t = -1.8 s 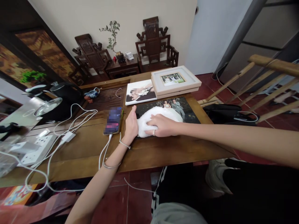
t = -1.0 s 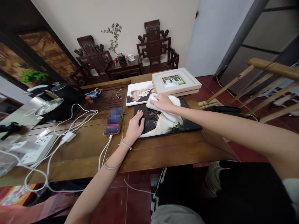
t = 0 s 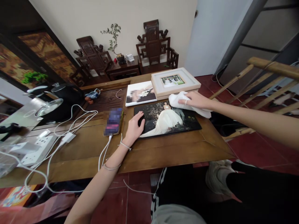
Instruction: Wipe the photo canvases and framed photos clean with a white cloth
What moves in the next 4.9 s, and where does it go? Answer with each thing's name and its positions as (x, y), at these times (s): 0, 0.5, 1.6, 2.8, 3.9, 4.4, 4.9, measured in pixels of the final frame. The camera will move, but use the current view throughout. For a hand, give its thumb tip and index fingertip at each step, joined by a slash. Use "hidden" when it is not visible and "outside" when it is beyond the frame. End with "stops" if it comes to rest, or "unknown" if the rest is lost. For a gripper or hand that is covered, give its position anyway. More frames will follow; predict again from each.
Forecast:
white cloth: (188, 103) (195, 119) (189, 120) (174, 107) (164, 101) (170, 118) (170, 122)
right hand: (178, 102)/(185, 104) (208, 132)/(191, 133) (201, 133)/(190, 137) (180, 118)/(170, 120) (166, 109)/(158, 110) (175, 131)/(162, 131) (176, 135)/(163, 138)

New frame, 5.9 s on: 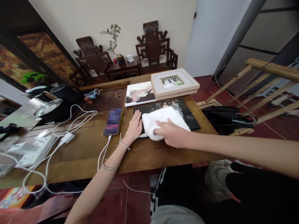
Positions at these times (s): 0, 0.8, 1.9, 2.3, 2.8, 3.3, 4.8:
white cloth: (164, 122) (162, 103) (178, 106) (147, 105) (180, 102) (186, 124) (175, 116)
dark wedding photo canvas with white back and stand: (164, 116) (164, 116) (164, 116) (164, 116) (164, 116) (164, 116) (158, 119)
left hand: (141, 119)/(143, 112) (142, 118)/(143, 111) (142, 116)/(145, 113) (144, 117)/(147, 115) (143, 117)/(145, 113) (143, 119)/(143, 112) (132, 112)/(134, 108)
right hand: (168, 135)/(156, 136) (162, 112)/(153, 112) (179, 115)/(170, 114) (145, 111)/(138, 110) (183, 108)/(175, 109) (200, 138)/(186, 143) (166, 135)/(164, 129)

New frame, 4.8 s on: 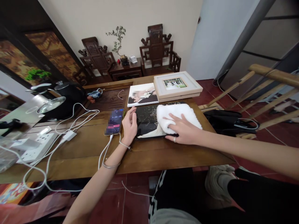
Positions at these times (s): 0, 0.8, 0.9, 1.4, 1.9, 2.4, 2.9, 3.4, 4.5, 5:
white cloth: (178, 118) (158, 97) (159, 75) (217, 48) (216, 71) (197, 93) (186, 114) (181, 111) (190, 124) (179, 104)
dark wedding photo canvas with white back and stand: (161, 121) (163, 109) (158, 85) (175, 91) (165, 105) (170, 121) (167, 124) hidden (167, 121) (167, 121)
left hand: (134, 113)/(136, 108) (133, 112)/(133, 111) (141, 114)/(141, 114) (152, 122)/(157, 124) (136, 113)/(139, 112) (140, 115)/(141, 115) (141, 116)/(140, 117) unknown
right hand: (168, 137)/(166, 131) (158, 113)/(152, 111) (164, 95)/(156, 89) (187, 64)/(190, 45) (212, 66)/(217, 59) (205, 102)/(193, 103) (188, 122)/(181, 126) (184, 121)/(174, 122) (198, 136)/(184, 139) (184, 111)/(177, 113)

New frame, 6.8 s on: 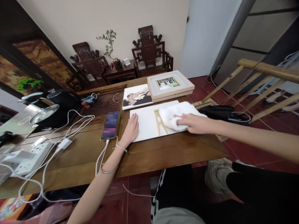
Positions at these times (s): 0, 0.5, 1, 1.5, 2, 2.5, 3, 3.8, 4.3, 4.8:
white cloth: (180, 116) (181, 118) (158, 107) (168, 133) (155, 108) (160, 130) (156, 115) (157, 130) (146, 109) (150, 105)
left hand: (138, 122)/(139, 115) (138, 122)/(139, 115) (138, 122)/(139, 115) (138, 122)/(140, 115) (138, 122)/(139, 115) (138, 122)/(139, 115) (138, 122)/(140, 115) (134, 117)/(137, 112) (141, 124)/(143, 117) (141, 124)/(142, 118)
right hand: (191, 126)/(180, 129) (192, 126)/(182, 128) (162, 116)/(150, 117) (175, 147)/(158, 149) (157, 117)/(145, 119) (162, 147)/(150, 146) (159, 125)/(147, 126) (160, 141)/(154, 146) (141, 113)/(137, 114) (148, 108)/(140, 109)

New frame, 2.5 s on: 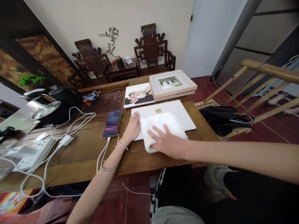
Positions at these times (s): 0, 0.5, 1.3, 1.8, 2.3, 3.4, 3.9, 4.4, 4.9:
white cloth: (162, 129) (157, 114) (158, 129) (147, 108) (151, 104) (177, 110) (183, 118) (190, 128) (179, 110)
left hand: (139, 121)/(141, 114) (139, 121)/(141, 114) (135, 116)/(138, 111) (142, 122)/(144, 116) stops
right hand: (163, 146)/(151, 144) (161, 124)/(148, 125) (161, 140)/(155, 145) (143, 112)/(138, 113) (150, 107)/(142, 108) (188, 118)/(183, 120) unknown

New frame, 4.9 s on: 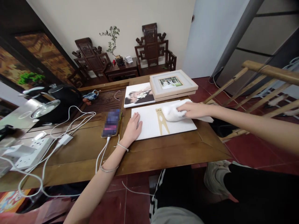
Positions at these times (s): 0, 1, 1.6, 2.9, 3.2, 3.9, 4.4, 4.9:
white cloth: (180, 110) (189, 128) (176, 101) (173, 105) (164, 105) (171, 131) (159, 107) (163, 124)
right hand: (188, 115)/(185, 114) (207, 140)/(198, 143) (180, 105)/(176, 105) (172, 108)/(169, 108) (163, 112)/(157, 113) (176, 143)/(164, 148) (157, 115)/(148, 116) (166, 139)/(150, 139)

